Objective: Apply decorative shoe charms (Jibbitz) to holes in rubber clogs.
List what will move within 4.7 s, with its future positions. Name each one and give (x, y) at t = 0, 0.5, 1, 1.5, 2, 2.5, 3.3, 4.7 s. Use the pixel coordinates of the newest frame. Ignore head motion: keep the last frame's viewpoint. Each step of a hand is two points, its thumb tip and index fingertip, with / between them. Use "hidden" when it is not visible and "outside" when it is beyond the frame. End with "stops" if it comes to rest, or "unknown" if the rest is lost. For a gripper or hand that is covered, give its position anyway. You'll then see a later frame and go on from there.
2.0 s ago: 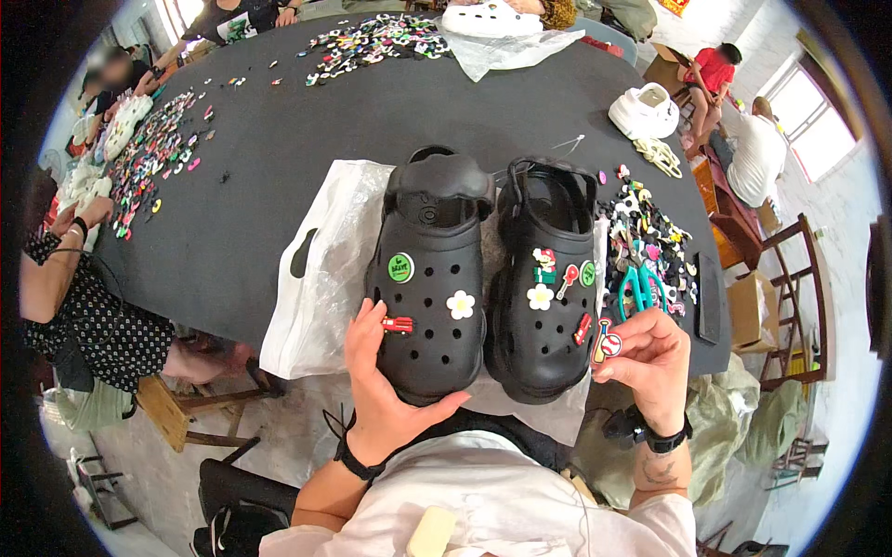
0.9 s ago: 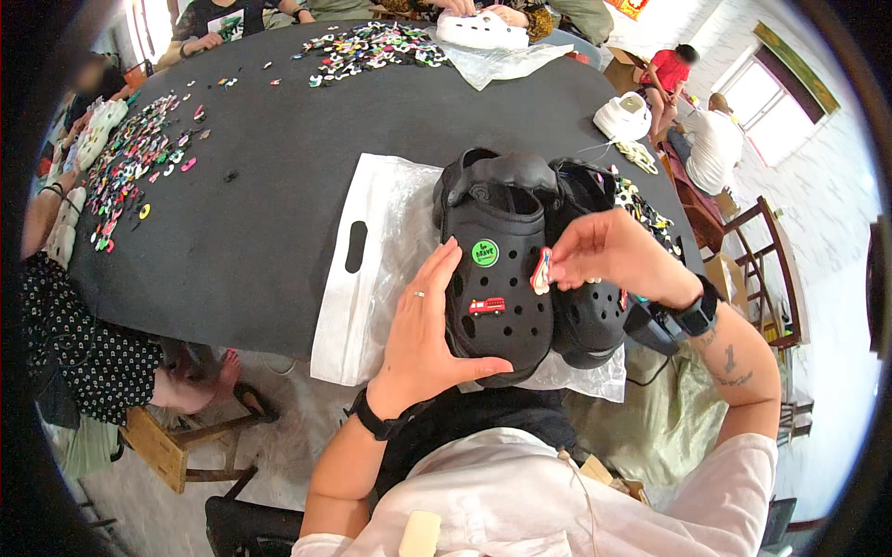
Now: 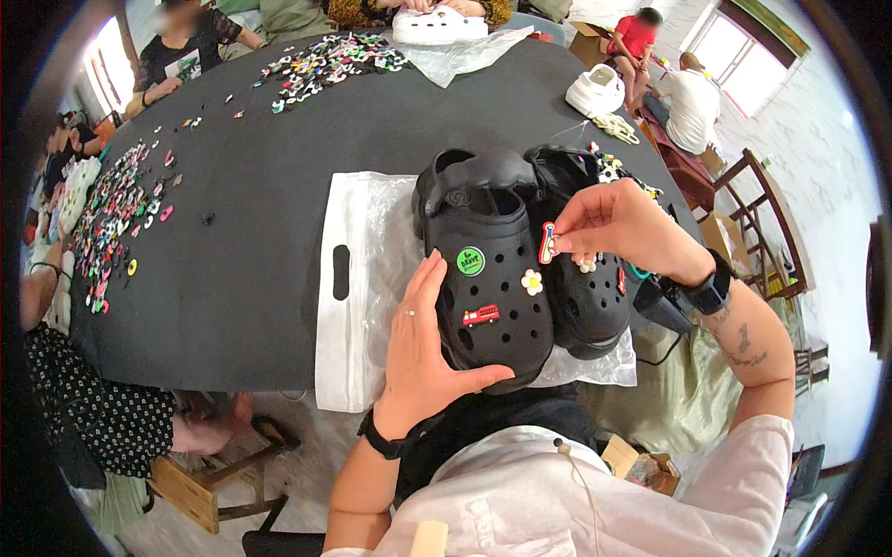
baseball and bat charm: (548, 244) (522, 253) (510, 250) (510, 251) (513, 250) (509, 247) (502, 257) (502, 254)
left hand: (511, 371)/(440, 262) (507, 376)/(436, 262) (508, 372)/(436, 260) (505, 373)/(430, 259) (506, 375)/(435, 262) (505, 373)/(435, 263) (506, 378)/(436, 266) (492, 378)/(417, 265)
right hand: (561, 244)/(555, 240) (534, 254)/(532, 254) (522, 250)/(534, 236) (522, 254)/(501, 230) (519, 262)/(521, 245) (515, 228)/(516, 182) (510, 261)/(504, 227) (521, 266)/(526, 237)

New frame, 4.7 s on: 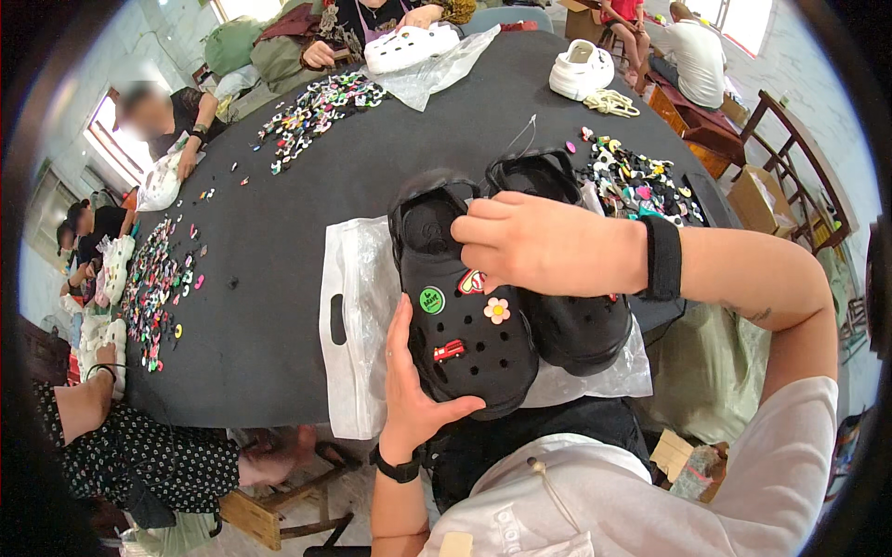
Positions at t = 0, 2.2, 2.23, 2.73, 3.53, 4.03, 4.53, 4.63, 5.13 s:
baseball and bat charm: (472, 283) (465, 285) (465, 285) (465, 285) (465, 285) (465, 285) (379, 313) (303, 333) (202, 443)
black clog with fire truck and daisy charms: (460, 299) (449, 310) (449, 310) (449, 310) (449, 310) (449, 310) (393, 321) (323, 334) (227, 440)
black clog with cartoon figure and racket charms: (564, 285) (564, 285) (564, 285) (564, 285) (564, 285) (564, 285) (515, 251) (447, 258) (274, 394)
translucent white plastic bag: (371, 317) (371, 317) (371, 317) (371, 317) (371, 317) (371, 317) (371, 317) (371, 317) (477, 240)
left hand: (490, 401)/(403, 303) (474, 452)/(450, 414) (473, 449)/(449, 411) (458, 439)/(445, 409) (472, 312)/(450, 237) (536, 225)/(517, 213) (421, 216)/(400, 243) (319, 222)/(314, 253) (155, 360)/(192, 394)
right hand: (493, 291)/(492, 261) (666, 292)/(662, 284) (665, 288)/(661, 281) (659, 289)/(654, 282) (634, 302)/(638, 290) (633, 303)/(634, 291) (625, 357)/(607, 338) (619, 356)/(598, 344) (621, 159)/(600, 167)

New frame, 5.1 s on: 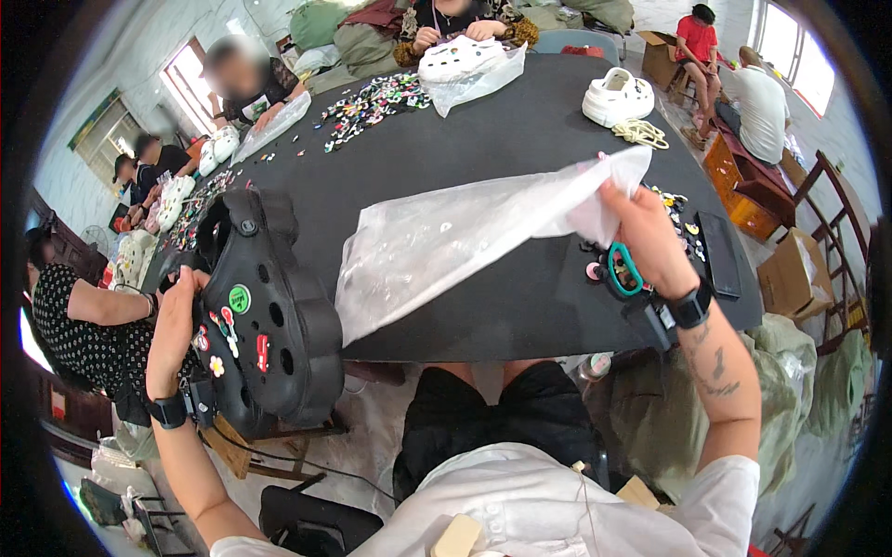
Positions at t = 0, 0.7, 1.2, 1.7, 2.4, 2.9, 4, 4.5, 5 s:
baseball and bat charm: (201, 338) hidden hidden (326, 287) (326, 287) (326, 287) hidden hidden hidden
black clog with fire truck and daisy charms: (220, 341) (329, 310) (311, 346) (282, 411) stops
black clog with cartoon figure and racket charms: (265, 313) (425, 278) (424, 285) (423, 294) stops
translucent white plastic bag: (467, 237) (519, 81) (346, 349) (477, 464) (412, 408) (374, 365) (494, 124) (428, 147) (434, 140)
left hand: (187, 263)/(206, 298) (392, 236)/(390, 224) (402, 400)/(392, 354) (459, 464)/(446, 423) (453, 460)/(441, 421) (315, 425)/(329, 388) (397, 331)/(361, 257) (393, 304)/(346, 256) unknown
right hand: (604, 180)/(587, 187) (720, 98)/(699, 84) (528, 476)/(504, 439) (495, 506)/(460, 458) (454, 457)/(430, 442) (441, 479)/(428, 434) (450, 157)/(471, 118) (417, 180)/(429, 162) (398, 192)/(430, 171)

